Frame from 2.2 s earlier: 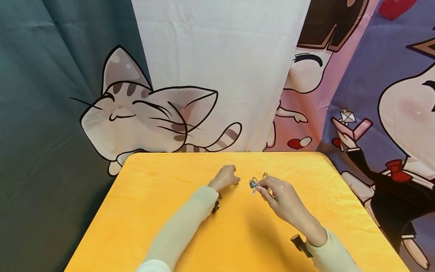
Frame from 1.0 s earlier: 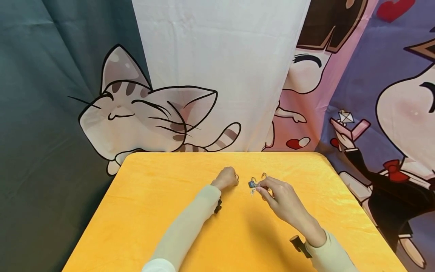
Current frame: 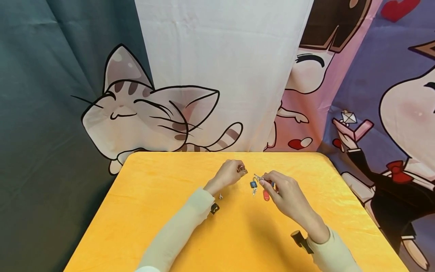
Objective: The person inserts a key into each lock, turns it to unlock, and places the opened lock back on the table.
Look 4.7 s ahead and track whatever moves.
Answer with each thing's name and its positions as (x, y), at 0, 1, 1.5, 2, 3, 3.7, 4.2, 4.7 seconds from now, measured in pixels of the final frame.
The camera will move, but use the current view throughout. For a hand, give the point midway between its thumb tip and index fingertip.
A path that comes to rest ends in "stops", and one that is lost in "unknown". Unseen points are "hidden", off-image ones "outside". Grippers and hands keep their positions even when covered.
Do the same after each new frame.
larger brass padlock: (241, 168) (237, 169) (229, 171) (225, 176) (223, 183) stops
silver key: (259, 178) (258, 172) (250, 174) (240, 179) (233, 187) stops
left hand: (246, 174) (240, 173) (231, 175) (226, 179) (224, 186) (228, 190) stops
right hand: (261, 185) (260, 179) (253, 180) (243, 185) (235, 192) stops

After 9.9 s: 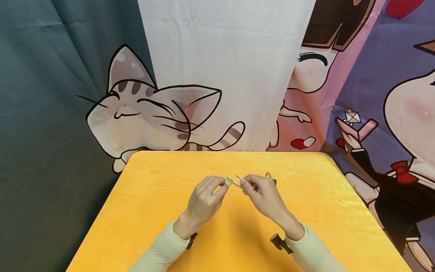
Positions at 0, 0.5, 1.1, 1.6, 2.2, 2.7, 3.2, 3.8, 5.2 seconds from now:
larger brass padlock: (230, 181) (231, 182) (227, 183) (233, 183) (239, 179) stops
silver key: hidden hidden hidden (230, 194) (238, 188) (241, 186) stops
left hand: (226, 186) (228, 188) (226, 186) (232, 185) (238, 181) (242, 179) (241, 180) (239, 178) (236, 172)
right hand: (240, 186) (240, 183) (244, 181) (248, 184) (251, 186) (252, 187) (252, 187) (255, 187) (255, 181)

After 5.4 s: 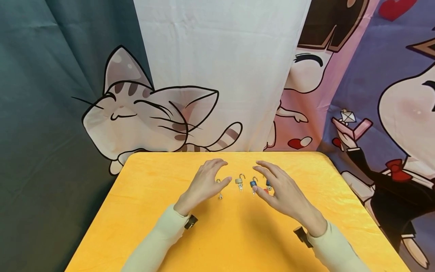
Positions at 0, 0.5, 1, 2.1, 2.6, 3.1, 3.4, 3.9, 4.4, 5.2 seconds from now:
small silver key: (220, 196) (220, 196) (220, 196) hidden hidden (220, 192) (222, 188) (229, 181) (237, 173) (241, 173)
left hand: (229, 171) (218, 173) (214, 176) (211, 177) (211, 179) (211, 180) (211, 180) (211, 180) (212, 179) (218, 178)
right hand: (253, 179) (244, 173) (234, 175) (221, 198) (219, 199) (218, 198) (221, 192) (229, 184) (238, 177) (241, 177)

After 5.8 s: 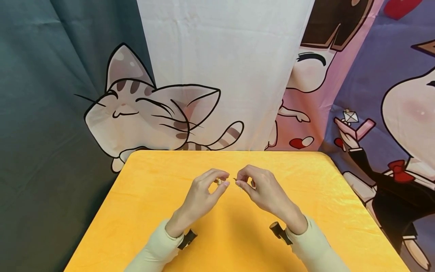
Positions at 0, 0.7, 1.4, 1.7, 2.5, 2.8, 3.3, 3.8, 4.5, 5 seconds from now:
left hand: (229, 181) (232, 185) (229, 183) (227, 183) (221, 170) (220, 169) (220, 172) (220, 176) (221, 181) (220, 185)
right hand: (237, 185) (233, 187) (229, 189) (230, 188) (237, 186) (239, 186) (241, 186) stops

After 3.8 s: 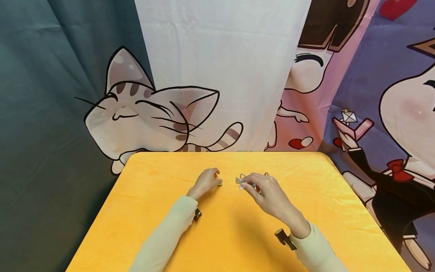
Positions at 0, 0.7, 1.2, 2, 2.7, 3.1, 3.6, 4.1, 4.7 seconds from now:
small brass padlock: (220, 184) (220, 180) (218, 182) (220, 176) (225, 171) (225, 170) (224, 171) (226, 174) (229, 177)
left hand: (220, 177) (221, 182) (220, 186) (223, 179) (229, 173) (229, 174) (228, 176) (229, 178) (230, 181)

